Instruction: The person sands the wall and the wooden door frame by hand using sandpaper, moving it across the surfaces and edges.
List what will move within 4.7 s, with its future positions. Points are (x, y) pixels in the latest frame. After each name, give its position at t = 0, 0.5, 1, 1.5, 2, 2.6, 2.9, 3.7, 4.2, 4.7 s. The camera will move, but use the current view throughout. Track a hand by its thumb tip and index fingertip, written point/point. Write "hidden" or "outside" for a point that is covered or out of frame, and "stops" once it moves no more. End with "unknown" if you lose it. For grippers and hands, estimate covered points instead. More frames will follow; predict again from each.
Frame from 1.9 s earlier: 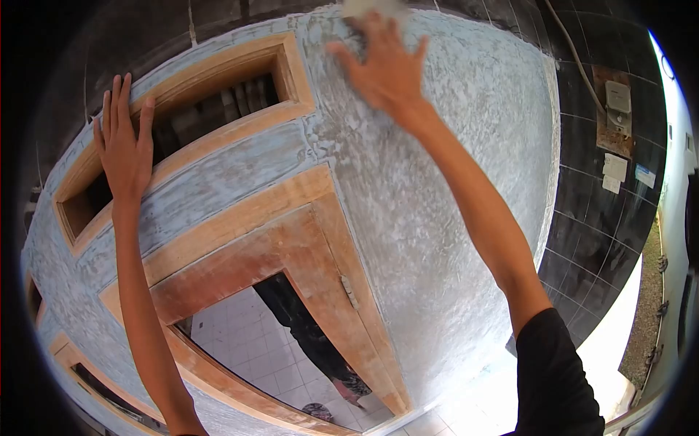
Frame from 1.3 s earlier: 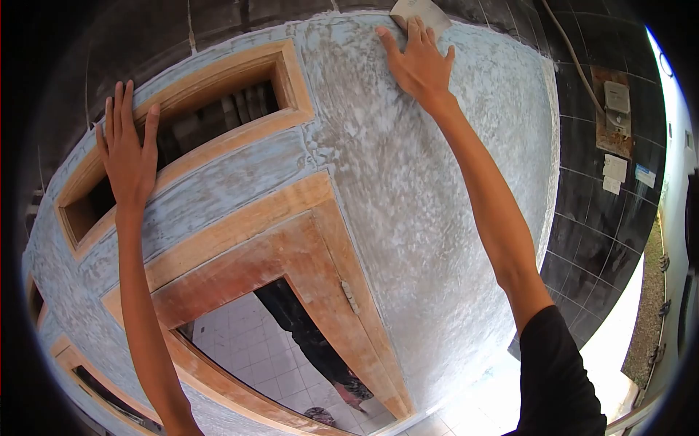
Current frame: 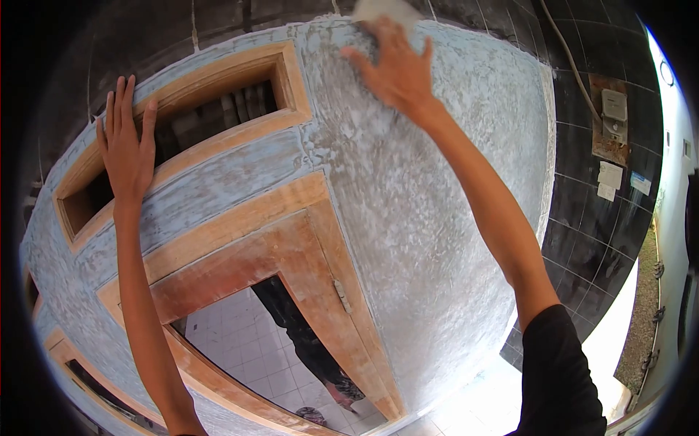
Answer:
folded sheet of sandpaper: (386, 16) (388, 14) (420, 16) (427, 17) (449, 24) (448, 28) (460, 32) (450, 43) stops
right hand: (340, 55)/(376, 20) (344, 52)/(377, 21) (377, 37)/(402, 18) (378, 33)/(407, 15) (401, 37)/(434, 23) (413, 36)/(437, 31) (420, 26)/(453, 31) (404, 52)/(443, 43) (404, 44)/(441, 37) (408, 47)/(444, 37)

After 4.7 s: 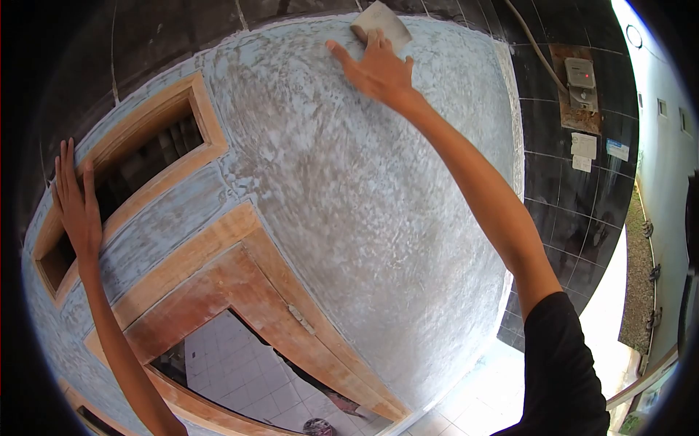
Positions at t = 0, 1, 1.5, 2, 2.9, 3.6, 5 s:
folded sheet of sandpaper: (380, 28) (313, 100) (307, 199) (323, 265) (335, 276) (303, 212) (205, 195)
right hand: (324, 48)/(372, 28) (282, 166)/(317, 102) (294, 254)/(304, 198) (310, 304)/(313, 263) (321, 309)/(328, 274) (288, 263)/(300, 216) (206, 255)/(208, 199)

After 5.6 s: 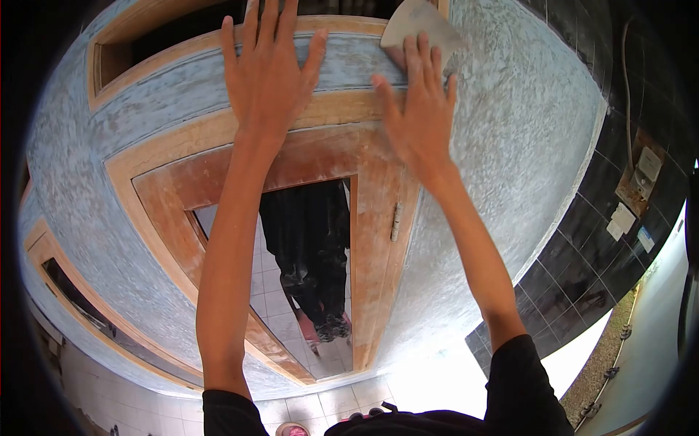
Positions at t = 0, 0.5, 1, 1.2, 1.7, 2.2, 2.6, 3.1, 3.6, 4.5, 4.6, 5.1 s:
folded sheet of sandpaper: (419, 35) (349, 45) (331, 53) (278, 71) (154, 104) (118, 126) (107, 146) (107, 190) (136, 253) (163, 273) (171, 280) (158, 264)
left hand: (316, 30)/outside (423, 108)/(415, 40) (369, 106)/(349, 42) (322, 119)/(290, 54) (187, 120)/(145, 95) (141, 140)/(118, 122) (128, 161)/(109, 145) (125, 205)/(104, 186) (154, 264)/(133, 248) (181, 285)/(157, 268) (188, 293)/(166, 276) unknown
right hand: (370, 84)/(413, 40) (333, 133)/(344, 70) (430, 42)/(422, 22) (358, 42)/(352, 15) (264, 57)/(274, 12) (245, 82)/(226, 27) (249, 82)/(227, 29) (202, 96)/(173, 49) (198, 91)/(174, 44) (178, 144)/(144, 114) (177, 144)/(139, 124) (195, 179)/(139, 173)

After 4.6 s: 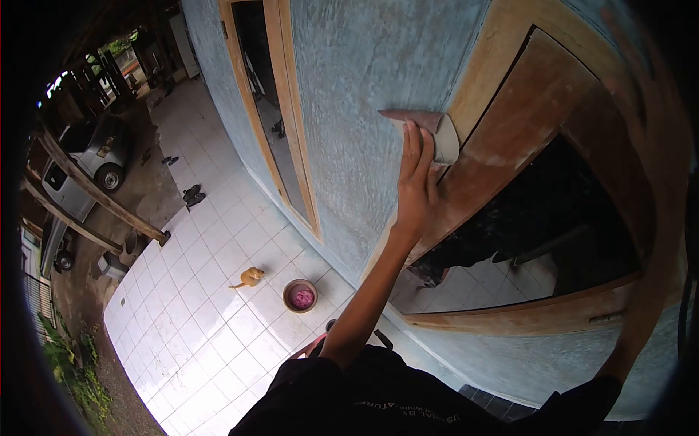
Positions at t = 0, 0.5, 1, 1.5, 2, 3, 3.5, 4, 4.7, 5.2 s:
folded sheet of sandpaper: (425, 135) (435, 111) (447, 83) (461, 47) (471, 7) outside outside outside (426, 99) (427, 85)
right hand: (602, 71)/(601, 15) (583, 114)/(551, 35) (576, 111)/(552, 51) (575, 114)/(561, 66) (574, 115)/(559, 66) (558, 124)/(545, 57) (559, 123)/(545, 59) (558, 124)/(543, 60) (565, 126)/(544, 63) (566, 127)/(543, 63)

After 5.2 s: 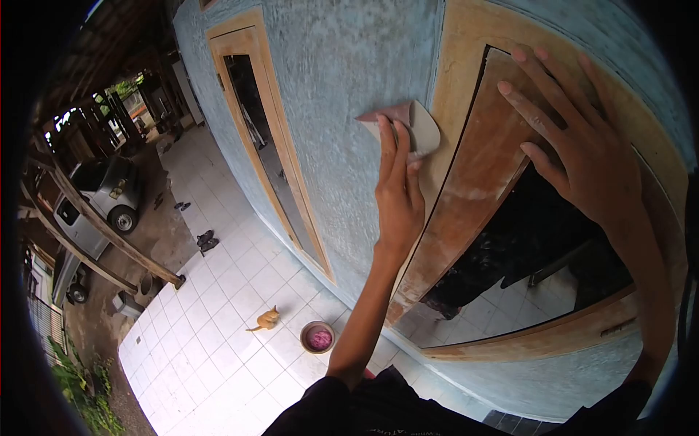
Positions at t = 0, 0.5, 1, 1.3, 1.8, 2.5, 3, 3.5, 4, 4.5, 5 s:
folded sheet of sandpaper: (402, 129) (397, 115) (407, 112) (404, 84) (415, 100) (416, 61) (424, 68) (416, 26) (419, 37) (423, 45) (415, 2)
left hand: (409, 162)/(401, 120) (407, 152)/(399, 109) (418, 142)/(408, 104) (413, 123)/(405, 76) (419, 138)/(418, 92) (422, 105)/(417, 56) (426, 105)/(425, 59) (421, 69)/(417, 20) (425, 81)/(423, 35) (426, 85)/(423, 36) (421, 36)/outside
right hand: (543, 145)/(504, 85) (537, 150)/(506, 89) (529, 154)/(506, 91) (529, 156)/(505, 93) unknown

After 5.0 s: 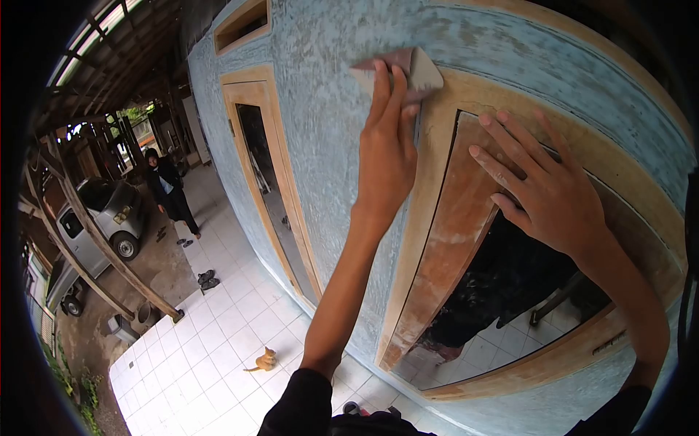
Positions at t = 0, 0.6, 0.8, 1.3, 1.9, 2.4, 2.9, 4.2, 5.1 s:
folded sheet of sandpaper: (400, 75) (404, 102) (396, 69) (402, 78) (396, 85) (395, 65) (400, 95) (396, 66) (400, 86)
left hand: (405, 106)/(400, 66) (408, 130)/(410, 97) (402, 99)/(402, 65) (405, 112)/(403, 72) (405, 119)/(397, 75) (401, 102)/(398, 61) (400, 123)/(403, 84) (401, 99)/(399, 60) (401, 116)/(398, 75)

